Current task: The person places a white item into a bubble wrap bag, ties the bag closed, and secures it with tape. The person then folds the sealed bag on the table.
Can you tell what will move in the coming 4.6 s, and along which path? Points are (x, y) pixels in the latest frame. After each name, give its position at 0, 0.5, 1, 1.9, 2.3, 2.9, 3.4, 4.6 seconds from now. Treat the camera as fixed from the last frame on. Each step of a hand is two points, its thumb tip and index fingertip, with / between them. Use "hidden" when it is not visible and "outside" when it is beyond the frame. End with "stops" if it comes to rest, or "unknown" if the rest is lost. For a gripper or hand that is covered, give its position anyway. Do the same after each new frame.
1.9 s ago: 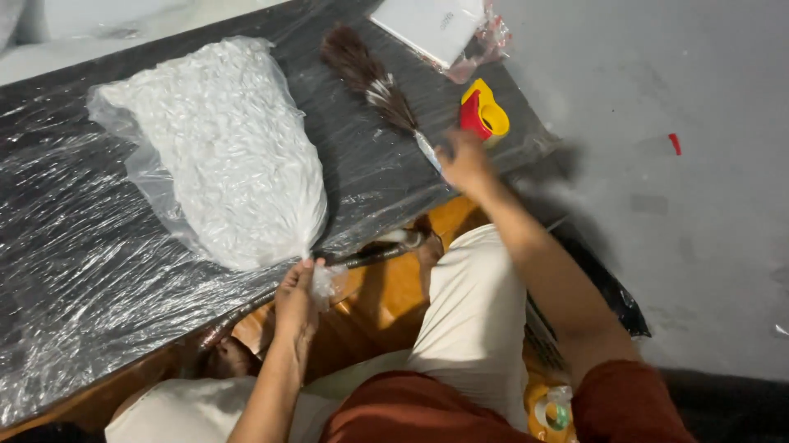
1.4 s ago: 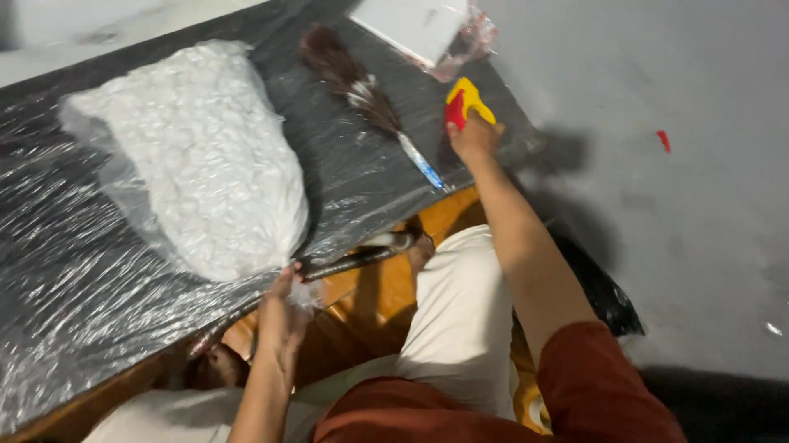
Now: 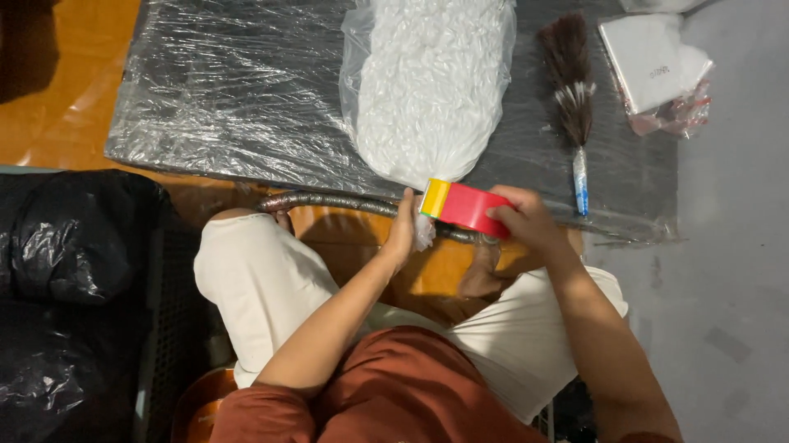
red and yellow tape dispenser: (466, 207) (469, 207) (468, 207) (465, 205) (461, 209) (469, 208) (471, 209) (524, 240)
left hand: (411, 189)/(433, 206) (426, 193)/(428, 188) (424, 197)/(436, 198) (415, 192)/(437, 206) (425, 188)/(434, 194) (429, 193)/(430, 190) (431, 196)/(441, 209) (418, 189)/(424, 207)
right hand: (492, 210)/(484, 211) (491, 209)/(483, 211) (496, 209)/(489, 212) (493, 211)/(486, 212) (480, 213)/(482, 214) (495, 211)/(489, 216) (498, 216)/(487, 217) (533, 235)/(539, 241)

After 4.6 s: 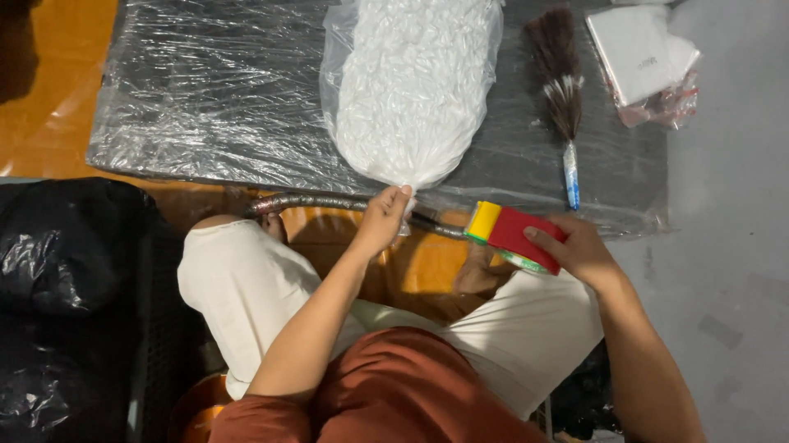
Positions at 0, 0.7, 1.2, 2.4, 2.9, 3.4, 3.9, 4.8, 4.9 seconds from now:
clear plastic bag with white filling: (413, 82) (411, 96) (408, 105) (410, 94) (410, 106) (409, 110) (411, 105) (409, 100) (413, 98)
red and yellow tape dispenser: (515, 236) (506, 258) (469, 265) (615, 165) stops
left hand: (408, 189)/(415, 206) (395, 194)/(399, 216) (396, 204)/(396, 222) (396, 209)/(398, 229) (397, 208)/(402, 224) (392, 215)/(388, 231) (390, 220)/(384, 232) (384, 224)/(384, 232) (386, 226)/(387, 232)
right hand: (524, 231)/(531, 237) (514, 266)/(525, 271) (471, 275)/(488, 280) (605, 180)/(617, 185) (436, 224)/(429, 208) (425, 234)/(414, 229) (360, 228)/(356, 216) (417, 246)/(430, 242) (388, 234)/(415, 205)

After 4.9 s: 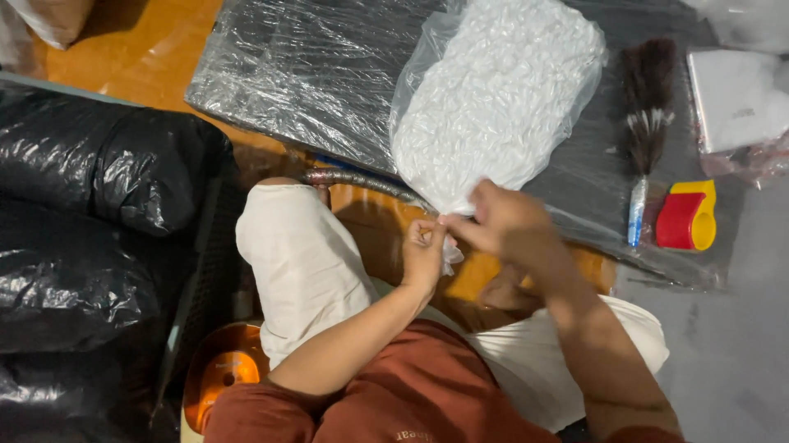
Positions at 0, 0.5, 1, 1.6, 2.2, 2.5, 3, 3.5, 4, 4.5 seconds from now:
clear plastic bag with white filling: (497, 101) (501, 90) (507, 100) (507, 123) stops
left hand: (440, 220)/(438, 226) (442, 222)/(443, 218) (475, 239)/(470, 234) (482, 242)/(481, 237) (479, 240)/(475, 237) (486, 246)/(475, 238) stops
right hand: (445, 227)/(475, 206) (431, 227)/(428, 198) (498, 237)/(503, 234) (511, 240)/(509, 238) (509, 251)/(507, 249) (511, 256)/(509, 253) (510, 255)/(505, 253) (511, 256)/(512, 251) (513, 256)/(512, 246) (520, 250)/(515, 241)

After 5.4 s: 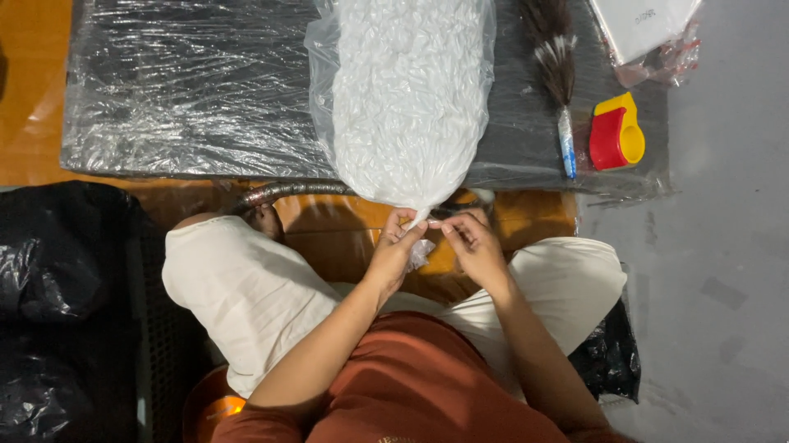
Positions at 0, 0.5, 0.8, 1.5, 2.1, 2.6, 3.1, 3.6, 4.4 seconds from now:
clear plastic bag with white filling: (404, 95) (407, 88) (406, 84) (407, 89) (409, 97) (412, 92) (417, 78) (420, 71) (418, 65)
left hand: (423, 223)/(416, 215) (427, 223)/(420, 216) (425, 223)/(421, 222) (419, 222)/(427, 230) (416, 230)/(414, 231) (419, 228)/(414, 224) (425, 231)/(429, 216) (421, 198)/(417, 186) (415, 161)/(425, 140)
right hand: (446, 225)/(445, 221) (453, 224)/(447, 217) (446, 224)/(443, 221) (414, 225)/(427, 231) (403, 230)/(398, 224) (429, 222)/(428, 203) (427, 209)/(434, 206) (441, 186)/(446, 188) (457, 147)/(461, 151)

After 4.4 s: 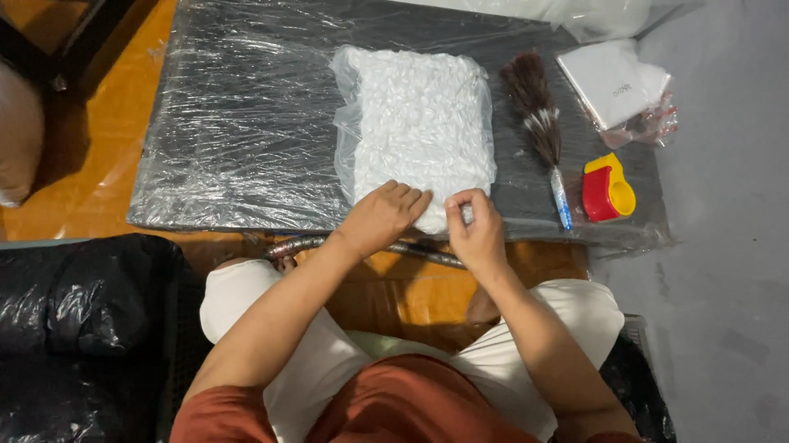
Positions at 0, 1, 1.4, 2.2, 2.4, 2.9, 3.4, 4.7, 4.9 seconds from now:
clear plastic bag with white filling: (417, 138) (417, 127) (415, 121) (418, 111) (418, 112) (415, 141) (412, 142) (412, 121) (405, 119)
left hand: (417, 214)/(425, 197) (430, 207)/(421, 187) (428, 187)/(431, 140) (420, 203)/(423, 150) (418, 200)/(423, 150) (431, 220)/(431, 170) (440, 210)/(424, 176) (433, 116)/(410, 130) (433, 116)/(409, 129)
right hand: (451, 202)/(455, 205) (410, 217)/(429, 171) (417, 208)/(429, 176) (436, 168)/(442, 134) (431, 187)/(444, 136) (439, 224)/(440, 157) (431, 216)/(436, 168) (420, 154)/(435, 126) (428, 189)/(433, 112)

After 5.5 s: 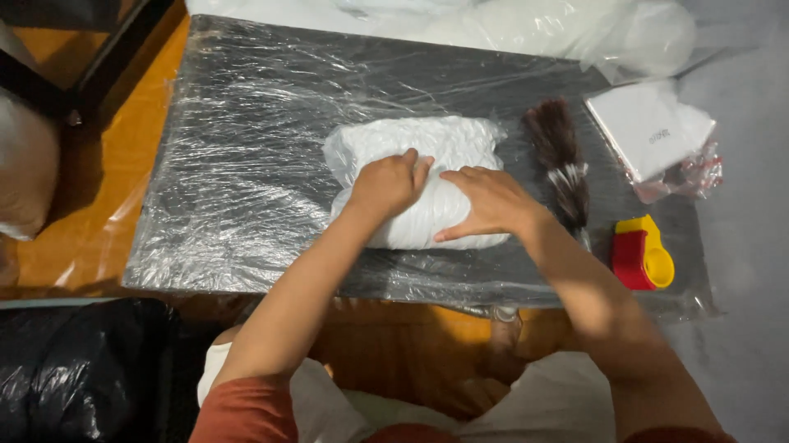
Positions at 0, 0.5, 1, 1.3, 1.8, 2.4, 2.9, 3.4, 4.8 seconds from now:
clear plastic bag with white filling: (419, 183) (414, 187) (422, 246) (426, 223) (425, 211) (422, 213) (431, 197) (431, 187) (430, 255)
left hand: (429, 164)/(413, 168) (442, 227)/(411, 181) (448, 271)/(410, 248) (445, 208)/(408, 211) (437, 181)/(406, 196) (430, 166)/(413, 150) (429, 133)/(415, 144) (423, 130)/(417, 149) (448, 314)/(423, 232)
right hand: (439, 244)/(440, 179) (435, 248)/(439, 180) (446, 309)/(442, 236) (440, 251)/(445, 203) (435, 178)/(438, 166) (441, 172)/(442, 153) (434, 130)/(437, 136) (414, 119)/(442, 139) (461, 247)/(451, 231)

